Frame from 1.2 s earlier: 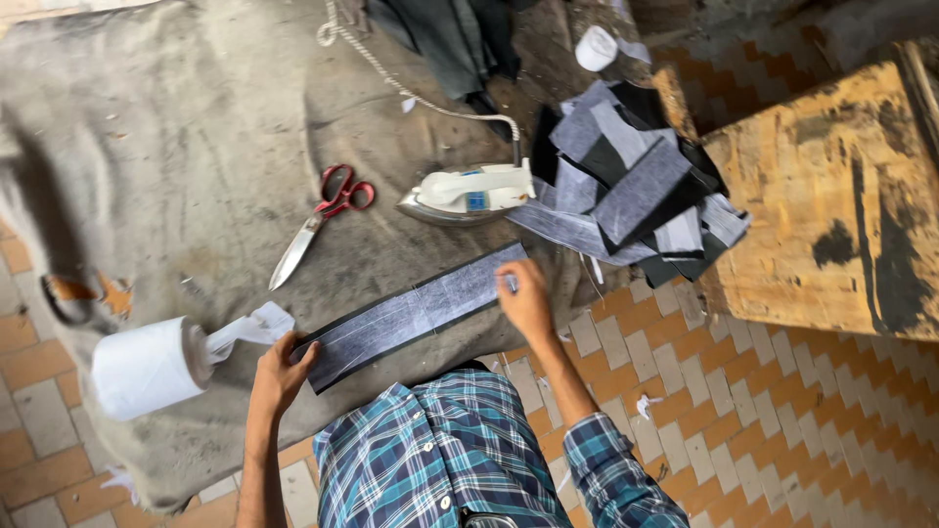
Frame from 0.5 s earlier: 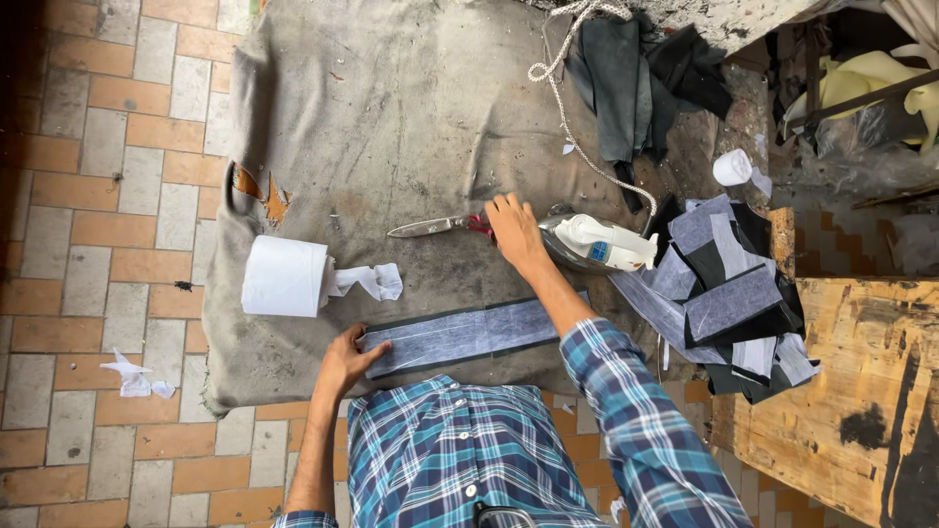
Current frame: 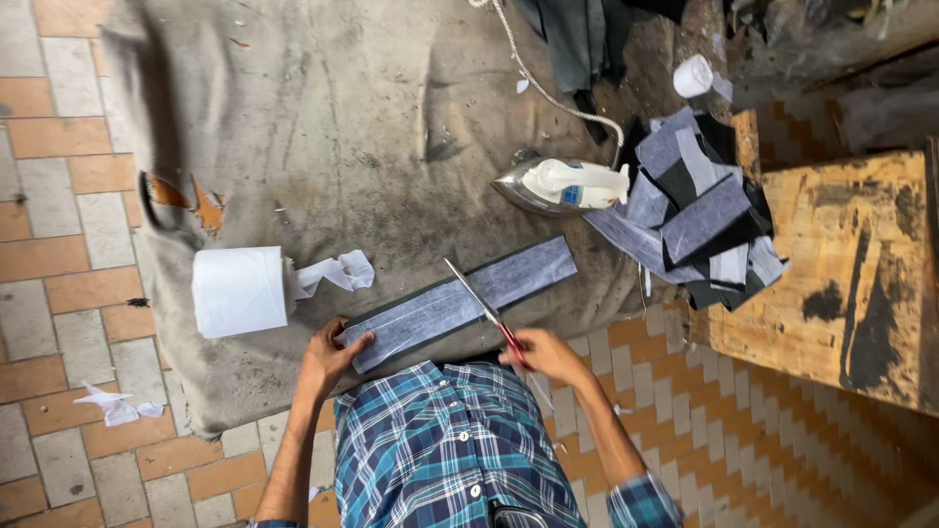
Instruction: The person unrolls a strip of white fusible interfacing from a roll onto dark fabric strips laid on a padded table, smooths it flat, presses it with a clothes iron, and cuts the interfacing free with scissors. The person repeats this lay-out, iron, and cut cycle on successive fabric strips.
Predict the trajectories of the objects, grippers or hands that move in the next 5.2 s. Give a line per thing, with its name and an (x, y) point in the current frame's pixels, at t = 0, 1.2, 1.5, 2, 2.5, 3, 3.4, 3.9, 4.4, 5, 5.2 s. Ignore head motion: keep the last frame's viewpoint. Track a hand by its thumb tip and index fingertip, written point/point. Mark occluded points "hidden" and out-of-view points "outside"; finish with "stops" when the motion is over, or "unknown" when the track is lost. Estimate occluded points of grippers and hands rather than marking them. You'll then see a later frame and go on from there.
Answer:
red-handled scissors: (491, 314) (494, 344) (491, 330) (477, 315) (493, 291) (500, 285) (517, 305) (479, 289) (461, 271) stops
longer dark fabric strip with white interfacing: (406, 321) (409, 324) (410, 321) (409, 316) (437, 291) (448, 242) (432, 230) (389, 255) stops
left hand: (371, 335)/(357, 331) (373, 339)/(358, 337) (371, 336)/(357, 333) (362, 330)/(347, 329) (381, 298)/(371, 291) (446, 274)/(432, 263) (430, 227)/(418, 237) (395, 240)/(403, 240) (395, 239)/(412, 252) (400, 244)/(413, 248) (399, 246)/(412, 247)
right hand: (504, 358)/(512, 360) (493, 368)/(502, 388) (492, 357)/(506, 380) (476, 347)/(500, 368) (491, 318)/(504, 342) (504, 313)/(519, 338) (522, 333)/(539, 352) (496, 308)/(495, 339) (468, 290)/(471, 320) (458, 296)/(477, 322) (454, 287)/(473, 314)

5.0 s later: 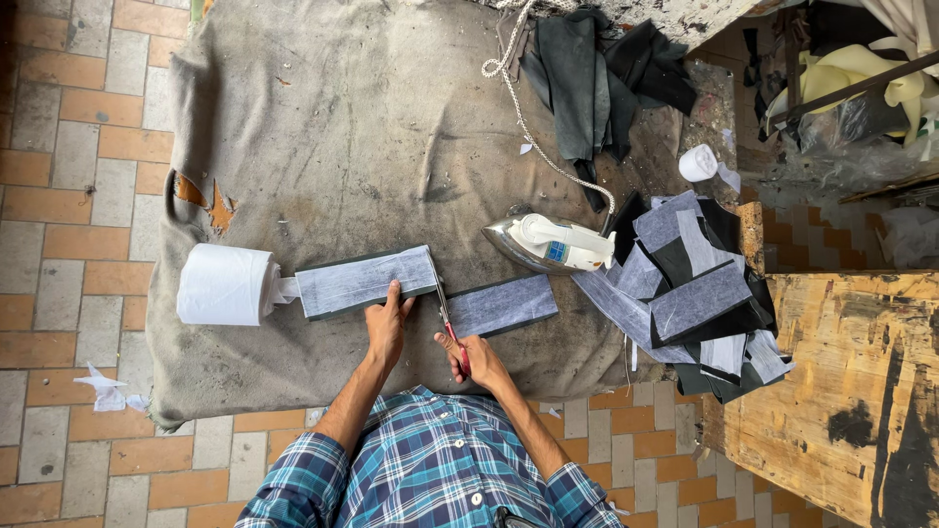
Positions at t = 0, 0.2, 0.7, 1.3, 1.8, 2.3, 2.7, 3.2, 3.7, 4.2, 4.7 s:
red-handled scissors: (445, 312) (445, 307) (458, 322) (532, 368) (511, 361) (456, 306) stops
longer dark fabric strip with white interfacing: (367, 282) (368, 283) (358, 261) (354, 222) (354, 222) (365, 208) (367, 222) (389, 238) hidden hidden hidden
shorter dark fabric strip with white interfacing: (500, 307) (500, 307) (500, 307) (490, 312) (372, 260) (370, 255) (419, 254) (441, 268) (465, 327) (603, 327) (688, 302)
left hand: (393, 276)/(408, 282) (393, 277)/(406, 281) (383, 260)/(392, 254) (440, 319)/(439, 306) (321, 268)/(308, 240) (359, 244)/(338, 242) (383, 233)/(395, 243) (419, 275)/(413, 258) (444, 342)/(448, 305) (406, 350)/(403, 327) (376, 380)/(368, 337)
right hand: (440, 335)/(457, 367) (439, 326)/(455, 358) (458, 346)/(470, 377) (527, 389)/(533, 422) (506, 382)/(515, 415) (459, 355)/(471, 336) (423, 350)/(422, 311) (455, 359)/(449, 333) (480, 311)/(485, 328) (618, 319)/(621, 317) (537, 321)/(542, 320)

